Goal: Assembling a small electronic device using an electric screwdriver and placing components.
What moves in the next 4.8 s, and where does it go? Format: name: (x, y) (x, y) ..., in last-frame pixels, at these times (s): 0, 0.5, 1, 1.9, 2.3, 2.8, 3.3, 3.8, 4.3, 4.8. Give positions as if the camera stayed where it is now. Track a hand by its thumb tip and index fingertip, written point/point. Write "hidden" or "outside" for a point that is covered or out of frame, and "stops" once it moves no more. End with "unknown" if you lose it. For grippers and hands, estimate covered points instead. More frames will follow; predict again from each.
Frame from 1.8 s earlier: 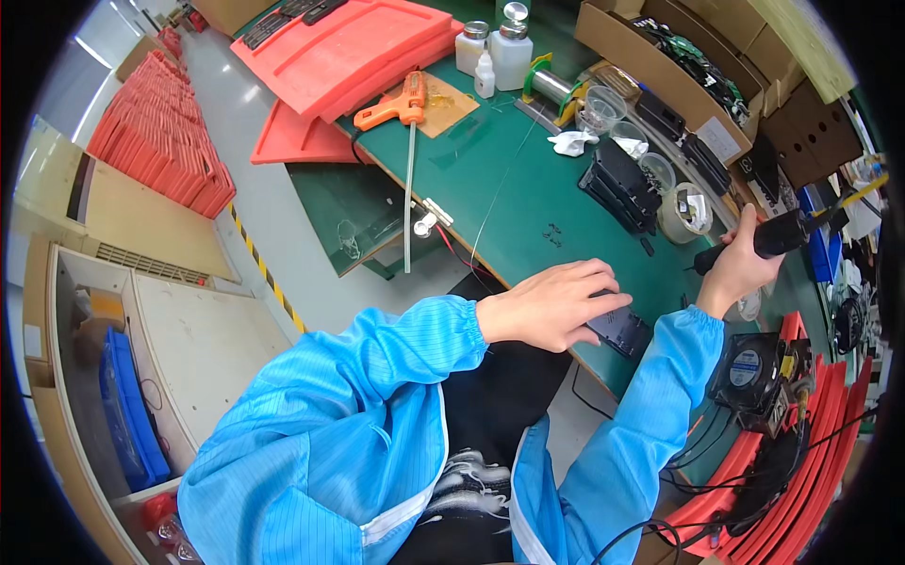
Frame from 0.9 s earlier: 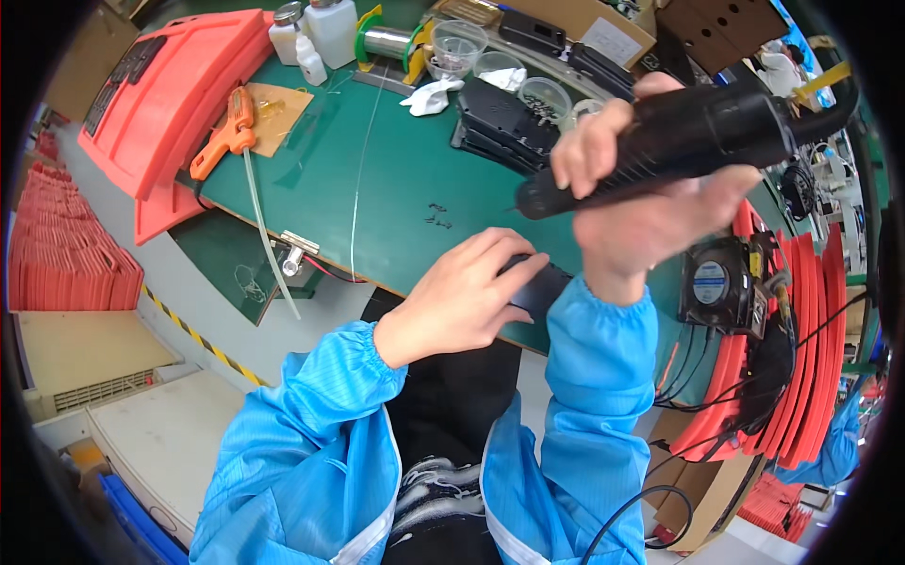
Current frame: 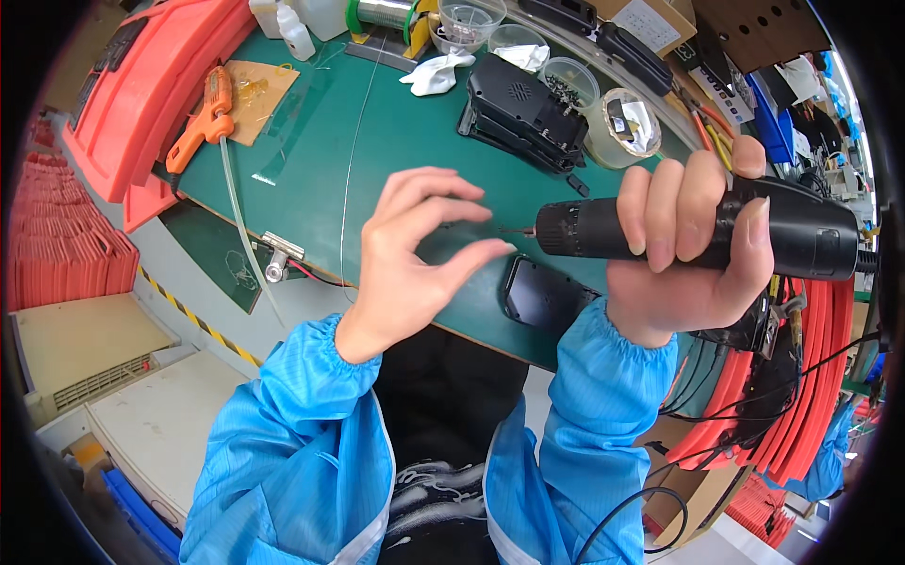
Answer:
black electric screwdriver: (696, 230) (689, 237) (688, 247) (690, 265) (685, 268) (663, 191) (694, 259) (689, 296) (687, 306) (682, 365)
left hand: (487, 250)/(483, 218) (484, 255)/(480, 240) (490, 258)/(487, 228) (526, 333)/(538, 284) (529, 331)/(536, 288) (529, 330)/(560, 272) (517, 306)/(522, 269) (498, 264)/(496, 255) (493, 267)/(494, 258) (524, 314)/(557, 253)
right hand: (774, 209)/(751, 151) (777, 232)/(745, 155) (763, 243)/(732, 160) (660, 250)/(681, 185) (639, 228)/(670, 184) (672, 153)/(682, 85) (765, 259)/(767, 170) (751, 330)/(753, 243) (743, 334)/(747, 246) (684, 394)/(726, 310)

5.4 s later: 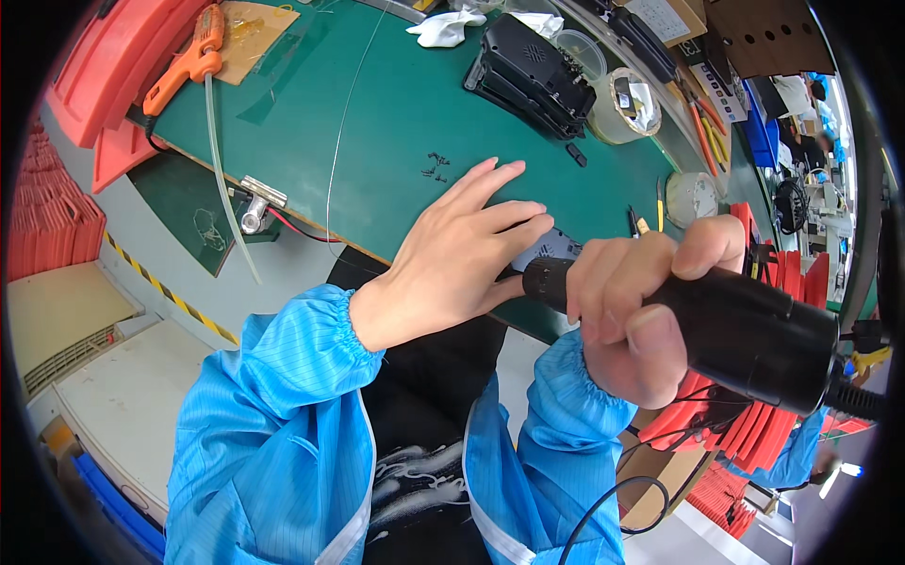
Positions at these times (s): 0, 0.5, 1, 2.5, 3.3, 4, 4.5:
black electric screwdriver: (689, 318) (679, 312) (703, 184) (713, 305) (724, 248) (713, 236) (630, 110)
left hand: (501, 276)/(549, 224) (505, 278)/(550, 224) (512, 286)/(550, 232) (505, 249)/(505, 237) (519, 286)/(542, 220) (521, 283)/(543, 221) (506, 273)/(533, 228)
right hand: (642, 312)/(689, 249) (638, 296)/(686, 245) (757, 138)/(742, 104) (741, 343)/(768, 271) (709, 196)/(726, 167) (697, 183)/(709, 153) (571, 53)/(589, 18)

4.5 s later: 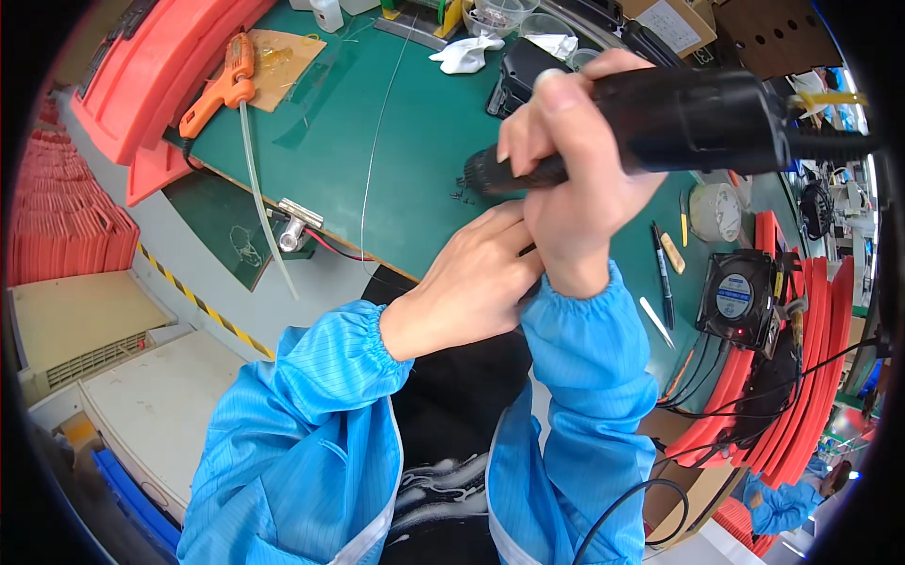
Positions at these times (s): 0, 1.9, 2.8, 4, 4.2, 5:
black electric screwdriver: (636, 130) (724, 349) (726, 345) (696, 160) (698, 159) (776, 259)
left hand: (533, 290)/(557, 247) (536, 303)/(569, 244) (539, 304)/(570, 242) (471, 193)/(465, 174) (462, 192)/(462, 178) (531, 254)/(543, 185)
right hand: (576, 80)/(593, 42) (711, 340)/(743, 294) (702, 348)/(753, 290) (636, 114)/(673, 88) (624, 115)/(663, 90) (732, 211)/(754, 182)

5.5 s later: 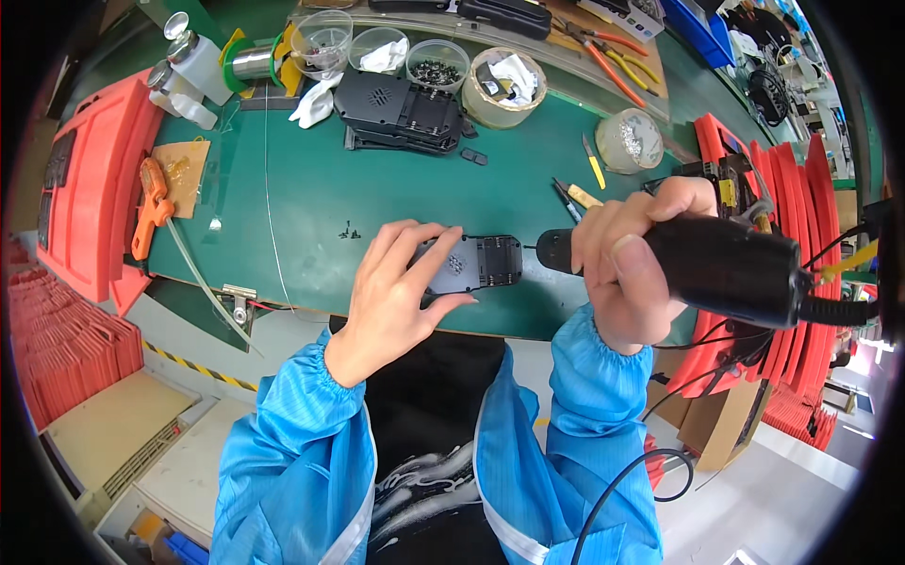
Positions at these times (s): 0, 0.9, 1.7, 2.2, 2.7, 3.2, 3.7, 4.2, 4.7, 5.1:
black electric screwdriver: (676, 261) (640, 241) (430, 136) (559, 234) (585, 259) (631, 292) (661, 301) (634, 292) (629, 277) (635, 100)
black handheld electronic device: (467, 264) (467, 264) (467, 264) (467, 264) (467, 264) (467, 264) (467, 264) (467, 264) (467, 264) (446, 262)
left hand: (458, 300)/(457, 232) (461, 298)/(461, 230) (353, 266)/(335, 255) (364, 244)/(352, 236) unknown
right hand: (622, 238)/(664, 194) (551, 227)/(604, 185) (350, 140)/(384, 90) (501, 214)/(541, 111) (517, 250)/(572, 134) (590, 292)/(637, 180) (621, 282)/(658, 236) (563, 267)/(613, 230) (554, 258)/(602, 215) (614, 76)/(640, 69)

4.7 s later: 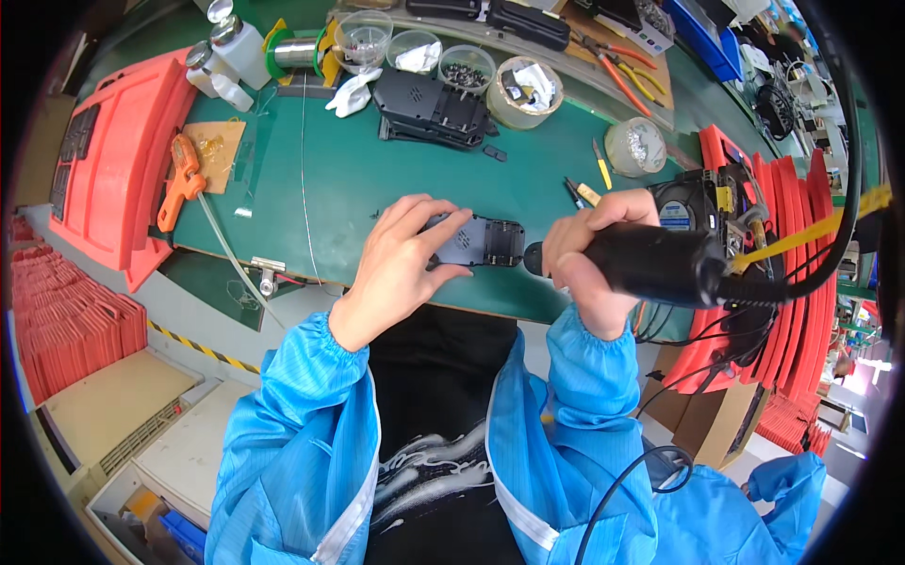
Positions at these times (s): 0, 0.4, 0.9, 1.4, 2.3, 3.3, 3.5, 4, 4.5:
black electric screwdriver: (629, 260) (641, 110) (638, 79) stops
black handheld electronic device: (474, 242) (471, 242) (503, 264) (482, 253) (432, 225) (720, 125) (717, 102) stops
left hand: (457, 271)/(467, 213) (454, 271)/(466, 214) (453, 284)/(480, 223) (437, 254)/(445, 205) (443, 239)/(445, 190) (466, 262)/(479, 244) (467, 264)/(481, 246) (393, 272)/(411, 245) (312, 260)/(318, 247)
right hand: (566, 241)/(608, 206) (624, 89)/(648, 83) (522, 278)/(538, 249) (528, 296)/(532, 263) (463, 310)/(472, 297) (727, 127)/(740, 139) (726, 110)/(740, 111) (561, 277)/(561, 279) (513, 274)/(515, 282)

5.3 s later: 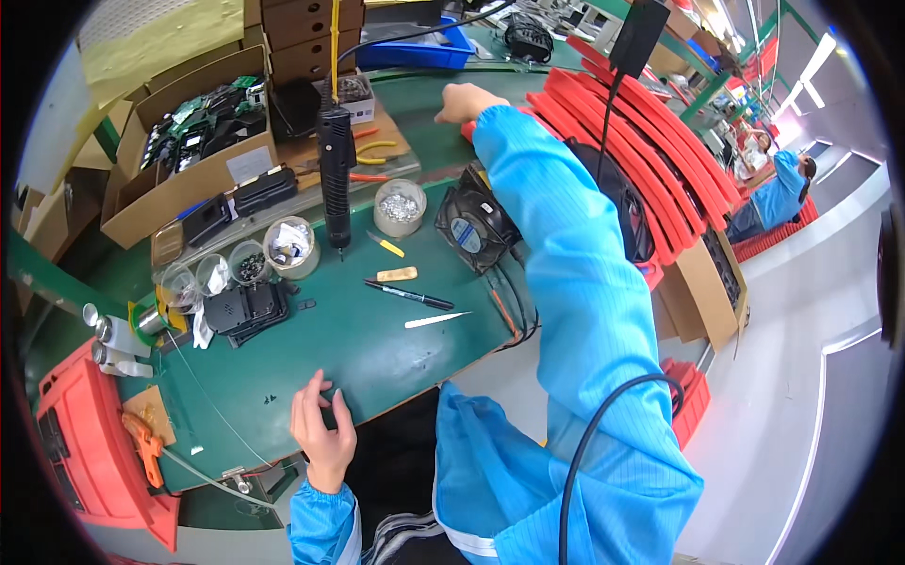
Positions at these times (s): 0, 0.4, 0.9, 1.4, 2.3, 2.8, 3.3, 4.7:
black handheld electronic device: (453, 112) (460, 111) hidden hidden (266, 450) (123, 512) (97, 393) (88, 390)
left hand: (333, 399)/(323, 375) (334, 404)/(318, 383) (346, 407)/(326, 384) (347, 401)/(331, 382) (281, 478)/(245, 441) (118, 514)/(123, 515) (81, 402)/(79, 408) (70, 410)/(65, 403)
right hand: (444, 120)/(449, 110) (461, 124)/(467, 113) (462, 134)/(470, 123) (436, 83)/(457, 77) (351, 457)/(345, 449) (368, 379)/(368, 378) (377, 381)/(375, 380) (365, 388)/(361, 385)

